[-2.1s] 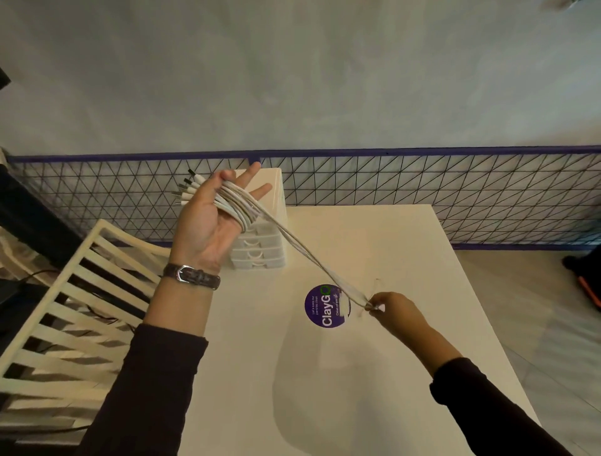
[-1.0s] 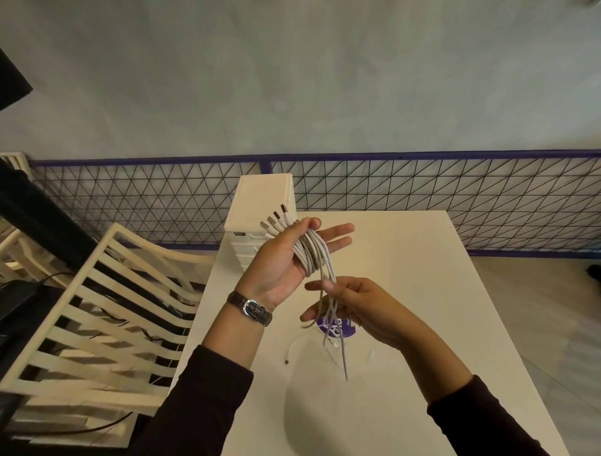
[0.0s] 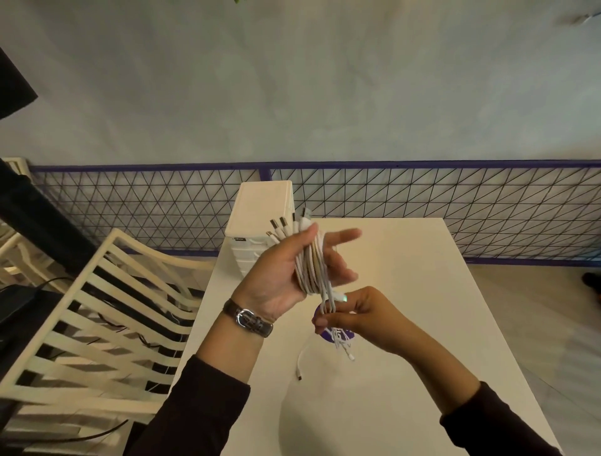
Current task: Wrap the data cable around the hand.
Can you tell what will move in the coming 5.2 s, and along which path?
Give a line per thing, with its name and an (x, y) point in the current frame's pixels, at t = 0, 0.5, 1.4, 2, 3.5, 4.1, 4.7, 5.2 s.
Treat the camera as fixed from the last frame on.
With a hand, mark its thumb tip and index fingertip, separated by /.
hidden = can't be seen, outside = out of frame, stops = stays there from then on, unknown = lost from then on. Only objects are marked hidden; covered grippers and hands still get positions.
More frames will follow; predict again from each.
bundle of white data cables: (313, 265) (326, 313) (314, 299) (315, 270) (308, 279) (318, 331) (322, 293) (326, 287)
left hand: (321, 227)/(365, 237) (358, 287)/(381, 329) (323, 322)/(314, 306) (350, 259)/(321, 215) (314, 237)/(337, 229) (352, 309)/(378, 338) (346, 311)/(347, 301) (369, 284)/(352, 238)
right hand: (313, 321)/(313, 321) (335, 323)/(334, 318) (348, 295)/(336, 294) (358, 280)/(356, 255) (332, 349)/(324, 347) (347, 315)/(360, 323) (351, 288)/(342, 283) (350, 281)/(341, 261)

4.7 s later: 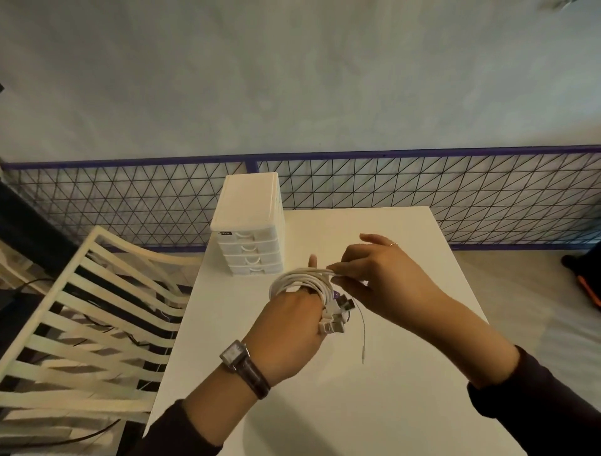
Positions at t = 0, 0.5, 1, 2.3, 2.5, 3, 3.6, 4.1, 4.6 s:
bundle of white data cables: (308, 285) (309, 278) (308, 291) (326, 321) (329, 320) (336, 323) (317, 307) (323, 302) (341, 291)
left hand: (332, 302)/(333, 292) (351, 273)/(335, 228) (300, 256)/(321, 246) (319, 279)/(333, 297) (333, 279)/(321, 304) (329, 300)/(327, 310) (309, 297)/(325, 298) (314, 286)/(334, 282) (323, 281)/(340, 287)
right hand: (336, 278)/(328, 274) (334, 271)/(325, 252) (328, 305)/(325, 279) (326, 280)/(320, 303) (330, 285)/(326, 301) (330, 289)/(329, 302) (353, 299)/(363, 306) (336, 307)/(337, 301) (341, 311)/(346, 305)

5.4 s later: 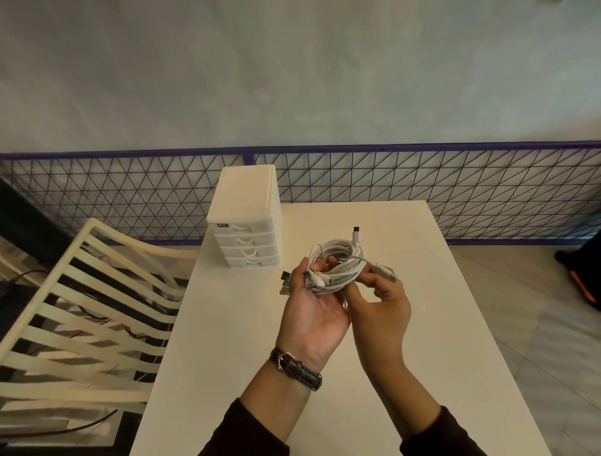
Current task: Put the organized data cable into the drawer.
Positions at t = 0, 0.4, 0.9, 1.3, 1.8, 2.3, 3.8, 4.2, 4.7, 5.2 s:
bundle of white data cables: (334, 266) (315, 244) (331, 262) (336, 283) (338, 276) (340, 281) (352, 273) (353, 270) (353, 272) (338, 296)
left hand: (314, 257)/(338, 261) (292, 236)/(305, 238) (327, 255)/(340, 256) (328, 264)/(346, 257) (325, 269)/(330, 277) (335, 276)/(343, 272) (333, 282)/(343, 282) (324, 280)/(322, 282) (302, 293)/(312, 277) (328, 279)/(343, 281)
right hand: (339, 279)/(344, 275) (328, 337)/(333, 341) (318, 322)/(336, 329) (355, 242)/(373, 240) (366, 255)/(374, 259) (340, 271)/(351, 250) (353, 270)/(348, 264) (355, 264)/(356, 256) (358, 266)/(364, 257) (343, 285)/(348, 276)

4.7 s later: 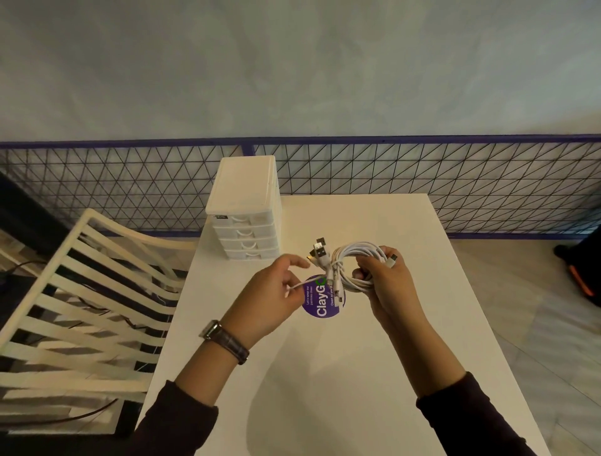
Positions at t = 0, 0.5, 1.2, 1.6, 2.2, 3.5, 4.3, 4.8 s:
bundle of white data cables: (354, 266) (339, 290) (352, 280) (354, 277) (315, 255) (326, 280) (324, 271) (326, 267)
left hand: (302, 286)/(312, 270) (330, 273)/(344, 275) (322, 284)/(349, 264) (330, 298)/(345, 274) (312, 262)/(314, 254) (307, 277)/(324, 274) (306, 271)/(321, 267) (303, 267)/(317, 253)
right hand: (359, 260)/(366, 251) (344, 278)/(350, 269) (342, 280)/(349, 264) (341, 276)/(336, 262) (348, 253)/(345, 247) (343, 272)/(343, 255) (342, 283)/(331, 275) (345, 282)/(334, 270)

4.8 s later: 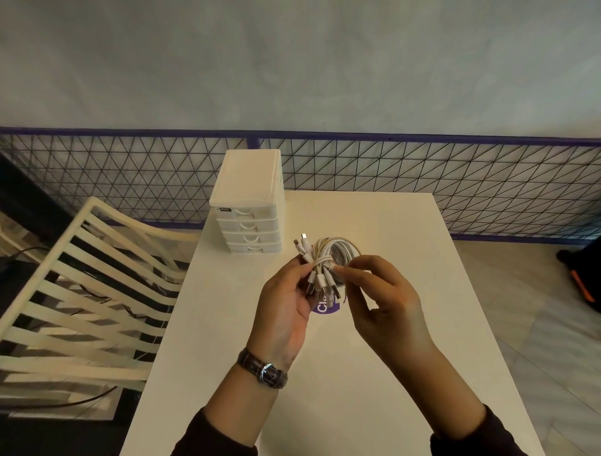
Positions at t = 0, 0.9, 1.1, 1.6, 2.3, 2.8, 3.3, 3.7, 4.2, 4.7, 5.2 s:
bundle of white data cables: (331, 263) (330, 262) (330, 261) (327, 270) (334, 284) (331, 281) (328, 284) (338, 287) (349, 295) (333, 293) (342, 306)
left hand: (307, 262)/(321, 248) (315, 264)/(324, 247) (317, 268)/(325, 247) (318, 270)/(331, 260) (329, 286)/(341, 266) (321, 269)/(336, 263) (329, 281)/(347, 270) (330, 281)/(339, 264) (326, 285)/(342, 279) (317, 280)/(329, 286) (328, 295)/(333, 299)
right hand: (349, 278)/(338, 266) (332, 277)/(327, 274) (334, 278)/(329, 263) (335, 289)/(324, 278) (336, 298)/(343, 292) (330, 282)/(338, 277) (332, 270)/(335, 272) (341, 269)/(342, 268) (362, 245)/(357, 250) (343, 280)/(337, 283) (353, 307)/(350, 303)

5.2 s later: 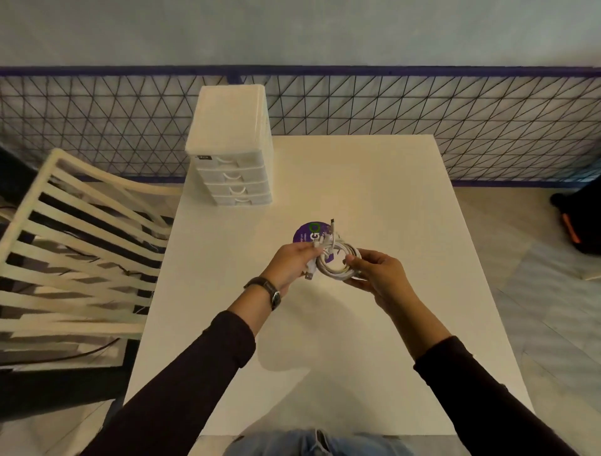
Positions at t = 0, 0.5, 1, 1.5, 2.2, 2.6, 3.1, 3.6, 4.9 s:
bundle of white data cables: (336, 259) (362, 248) (364, 248) (364, 248) (364, 248) (364, 248) (364, 248) (346, 239) (222, 189)
translucent plastic drawer: (232, 175) (232, 175) (232, 175) (232, 175) (234, 176) (228, 200) stops
left hand: (321, 248)/(327, 252) (311, 262)/(312, 259) (292, 260)/(298, 259) (196, 171)/(205, 167) (205, 146)/(212, 132) stops
right hand: (347, 259)/(345, 255) (370, 252)/(373, 258) (376, 239)/(380, 239) (270, 209)/(268, 213) (228, 190)/(235, 177) (229, 247)/(225, 233) (321, 232)/(334, 225) (333, 239)/(353, 231) (224, 218)/(263, 185)

